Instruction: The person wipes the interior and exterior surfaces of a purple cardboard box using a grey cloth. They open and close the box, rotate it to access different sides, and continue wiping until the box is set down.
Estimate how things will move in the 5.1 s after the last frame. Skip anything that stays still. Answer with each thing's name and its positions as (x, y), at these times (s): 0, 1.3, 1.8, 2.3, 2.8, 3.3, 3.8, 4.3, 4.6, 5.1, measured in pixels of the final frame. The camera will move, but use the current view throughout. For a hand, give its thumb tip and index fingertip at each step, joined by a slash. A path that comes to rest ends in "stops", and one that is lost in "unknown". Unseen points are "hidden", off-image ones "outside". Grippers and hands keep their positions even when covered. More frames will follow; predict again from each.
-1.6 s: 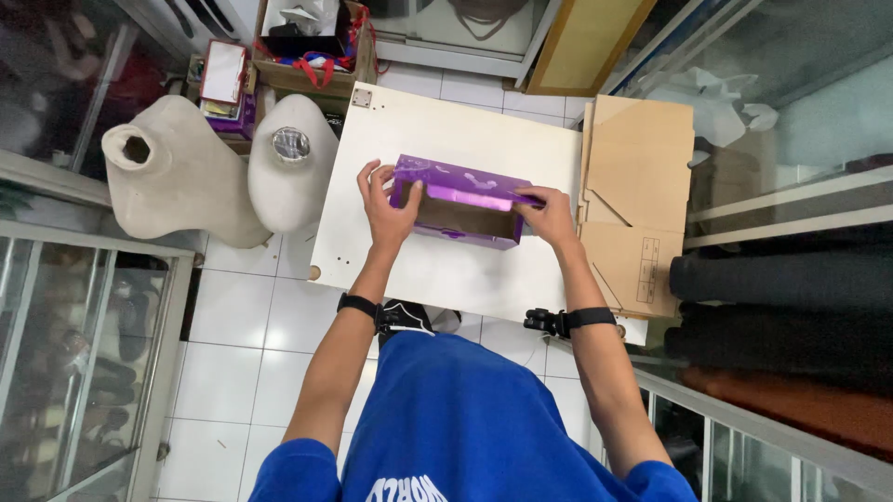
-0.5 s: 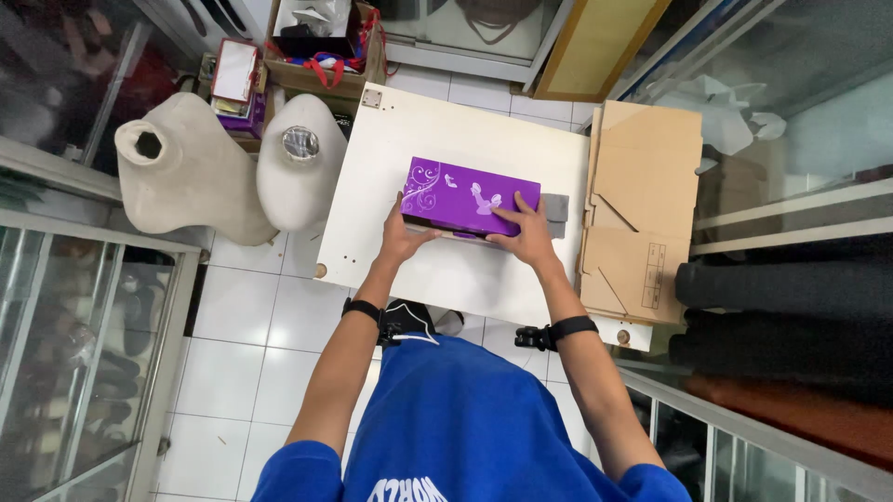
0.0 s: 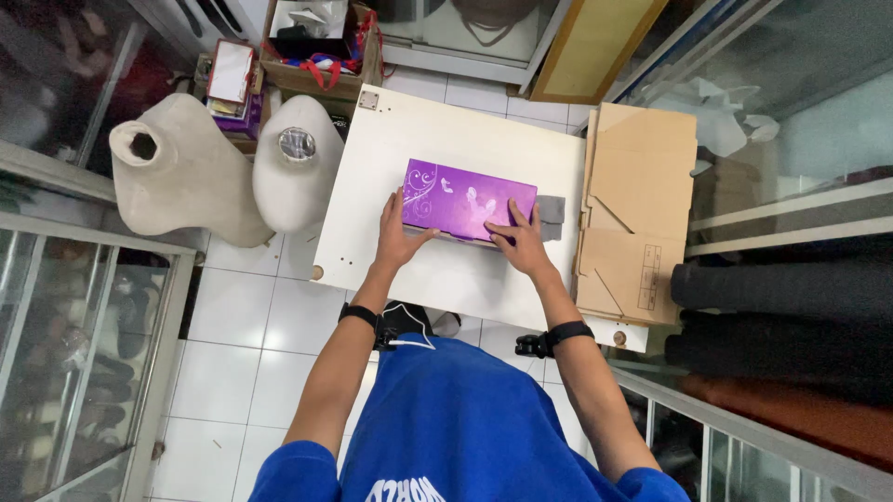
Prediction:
grey cloth: (551, 216) (550, 211) (549, 213) (551, 219) (510, 215) (494, 205) (500, 211) (464, 213) (516, 214) (432, 204)
left hand: (440, 233)/(400, 187) (463, 249)/(455, 205) (462, 238)/(457, 211) (449, 230)/(425, 182) (446, 216)/(426, 164) (433, 195)/(418, 161) (438, 223)/(416, 168) (433, 244)/(412, 165) stops
right hand: (491, 240)/(486, 224) (534, 221)/(535, 211) (530, 229)/(537, 226) (548, 218)/(567, 215) (485, 232)/(489, 209) (492, 226)/(502, 192) (486, 223)/(494, 198) (450, 229)/(447, 202) (491, 202)/(518, 182) (433, 214)/(427, 185)

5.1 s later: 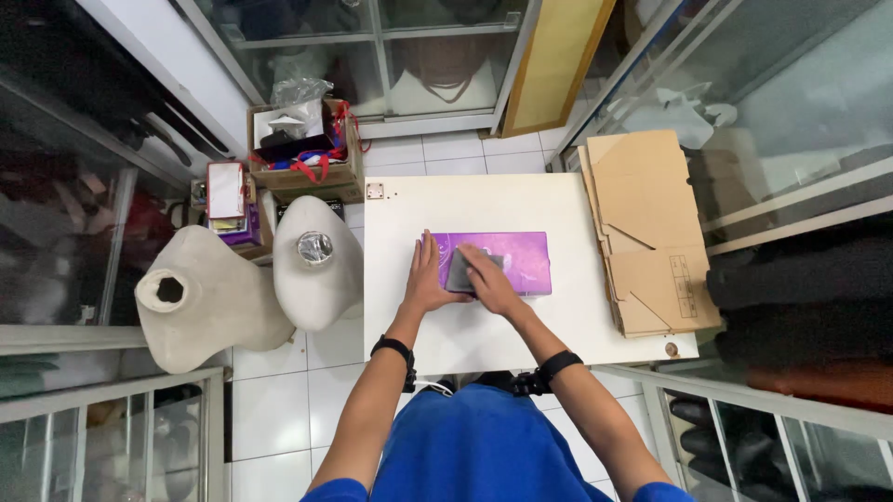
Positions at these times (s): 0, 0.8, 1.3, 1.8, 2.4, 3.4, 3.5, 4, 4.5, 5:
grey cloth: (472, 271) (429, 244) (433, 235) (472, 229) (443, 239) (468, 240) (480, 254) (434, 261) (442, 267) (470, 266)
left hand: (471, 302)/(432, 235) (441, 258)/(424, 227) (447, 245)/(429, 214) (470, 237)/(480, 215) (444, 256)/(454, 226) (473, 261)/(487, 232) (479, 279)/(499, 251) (436, 283)/(450, 254) (436, 288)/(444, 256) (476, 290)/(487, 256)
right hand: (465, 275)/(452, 251) (510, 259)/(514, 236) (509, 263)/(512, 238) (502, 268)/(510, 237) (508, 266)/(522, 235) stops

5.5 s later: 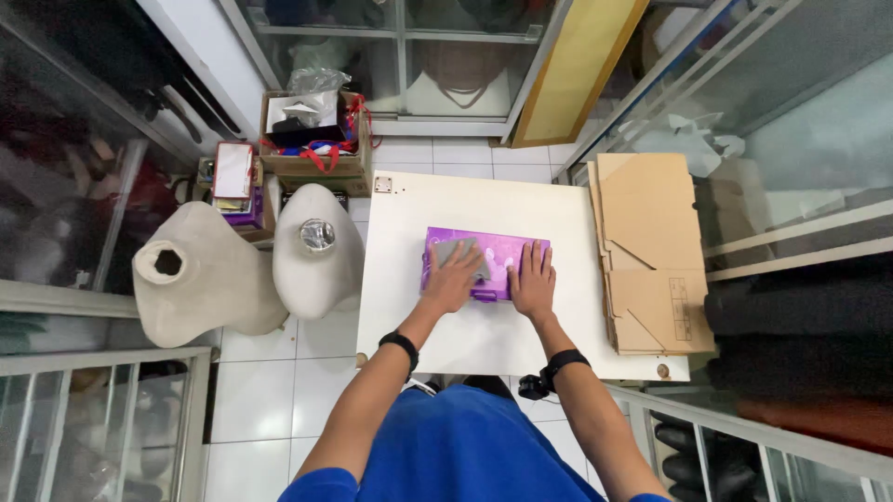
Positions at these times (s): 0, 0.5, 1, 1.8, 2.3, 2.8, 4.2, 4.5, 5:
purple cardboard box: (487, 264) (483, 268) (481, 265) (481, 264) (480, 265) (486, 268) (484, 253) (484, 235) (521, 236)
grey cloth: (459, 259) (468, 273) (515, 274) (534, 280) (504, 274) (460, 281) (420, 249) (446, 232) (521, 243)
left hand: (472, 282)/(482, 254) (456, 270)/(449, 239) (457, 269)/(445, 236) (457, 268)/(445, 235) (458, 269)/(445, 235) (453, 255)/(446, 235) (419, 245)/(420, 234) (449, 233)/(441, 208) (519, 255)/(526, 229)
right hand: (510, 268)/(529, 244) (468, 273)/(472, 246) (501, 287)/(500, 261) (488, 293)/(506, 265) (499, 289)/(504, 268) (462, 291)/(454, 279) (494, 288)/(504, 259) (494, 263)/(501, 229) (554, 212)/(548, 185)

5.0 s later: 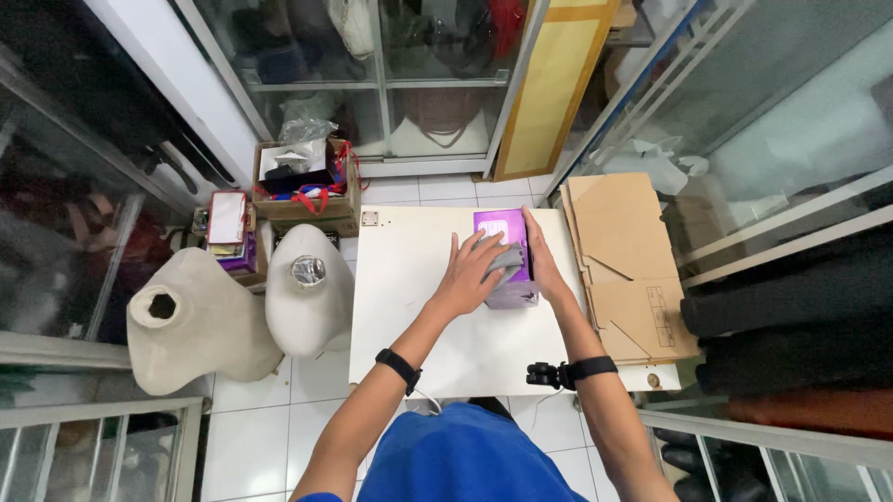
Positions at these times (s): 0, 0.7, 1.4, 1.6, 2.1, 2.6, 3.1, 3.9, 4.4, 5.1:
purple cardboard box: (504, 257) (534, 254) (536, 252) (531, 249) (532, 249) (527, 245) (538, 248) (526, 247) (546, 245) (519, 248)
grey cloth: (502, 262) (549, 224) (557, 246) (563, 223) (535, 192) (567, 229) (562, 244) (513, 225) (533, 219) (512, 272)
left hand: (502, 273)/(506, 248) (553, 231)/(552, 200) (557, 254)/(556, 223) (562, 236)/(562, 207) (539, 191)/(530, 174) (562, 241)/(566, 217) (582, 264)/(569, 230) (526, 229)/(517, 207) (548, 225)/(531, 198) (523, 269)/(504, 245)
right hand: (532, 231)/(525, 207) (564, 236)/(566, 215) (566, 240)/(559, 214) (565, 234)/(548, 229) (566, 224)/(556, 216) (573, 220)/(547, 227) (551, 206)/(536, 199) (550, 205)/(543, 193) (560, 230)/(562, 211) (536, 277)/(538, 271)

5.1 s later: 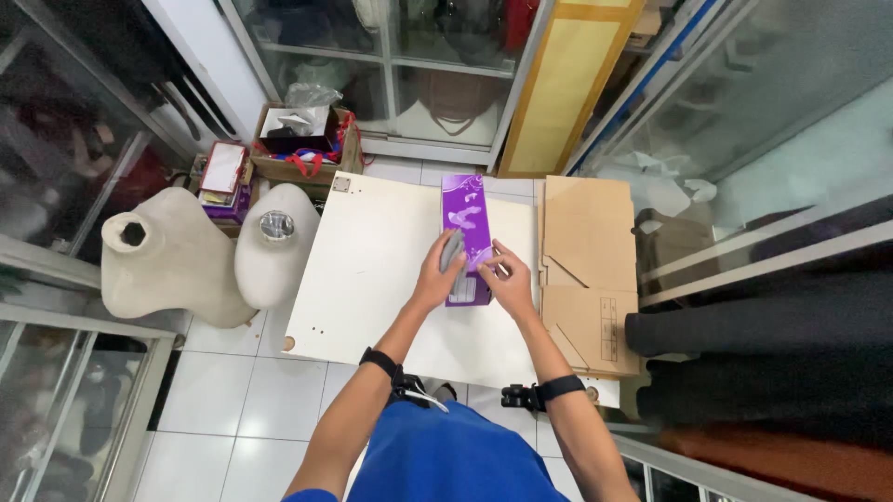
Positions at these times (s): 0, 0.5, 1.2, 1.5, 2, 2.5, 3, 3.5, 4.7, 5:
purple cardboard box: (466, 234) (471, 237) (470, 240) (471, 242) (473, 238) (469, 240) (477, 247) (472, 245) (401, 257) (411, 266)
grey cloth: (452, 255) (480, 282) (478, 265) (473, 223) (477, 183) (491, 235) (491, 273) (496, 286) (355, 247) (353, 252)
left hand: (461, 254)/(450, 229) (484, 291)/(477, 260) (482, 274)/(476, 246) (479, 229)/(471, 202) (480, 184)/(476, 168) (492, 239)/(496, 218) (494, 281)/(493, 254) (502, 304)/(503, 270) (352, 236)/(339, 217) (351, 240)/(357, 236)
right hand: (479, 266)/(483, 261) (495, 271)/(496, 252) (492, 244)/(490, 233) (494, 243)/(492, 230) (497, 240)/(495, 227) (500, 247)/(497, 238) (507, 262)/(498, 263) (525, 262)/(504, 265) (425, 292)/(443, 252) (440, 300)/(451, 265)

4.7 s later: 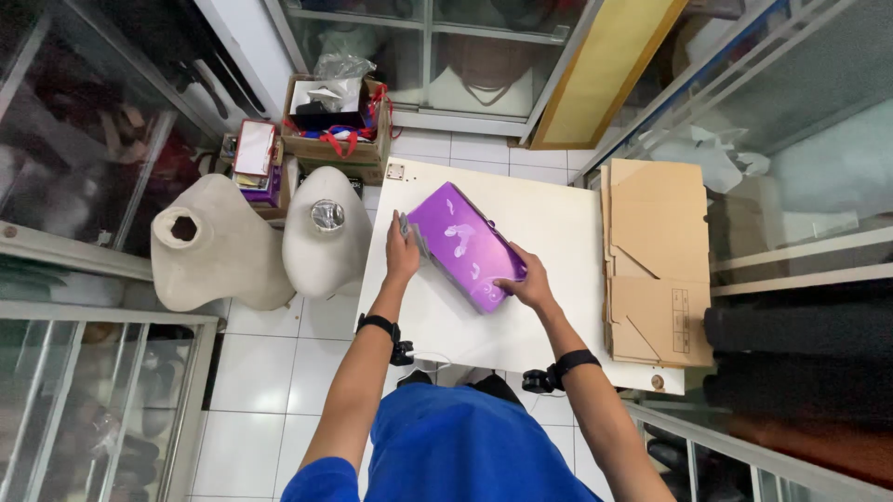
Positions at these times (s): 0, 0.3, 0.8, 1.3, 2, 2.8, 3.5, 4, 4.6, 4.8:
purple cardboard box: (465, 248) (474, 257) (487, 227) (489, 224) (489, 234) (475, 228) (479, 229) (472, 223) (477, 244) (485, 280)
grey cloth: (414, 238) (409, 243) (457, 197) (466, 189) (492, 201) (508, 215) (457, 202) (483, 216) (468, 217) (458, 200)
left hand: (412, 227)/(396, 208) (409, 231)/(411, 225) (463, 209)/(470, 171) (470, 183)/(474, 162) (516, 202)/(513, 179) (519, 214)/(519, 189) (480, 212)/(480, 187) (502, 235)/(516, 220) (470, 209)/(480, 207) (457, 196)/(467, 195)
right hand: (493, 284)/(510, 243) (509, 292)/(518, 256) (491, 249)/(511, 221) (533, 202)/(535, 183) (528, 213)/(533, 190) (481, 226)/(551, 188) (520, 211)/(520, 197) (527, 211)/(523, 197) (504, 230)/(508, 201) (492, 237)/(508, 201)

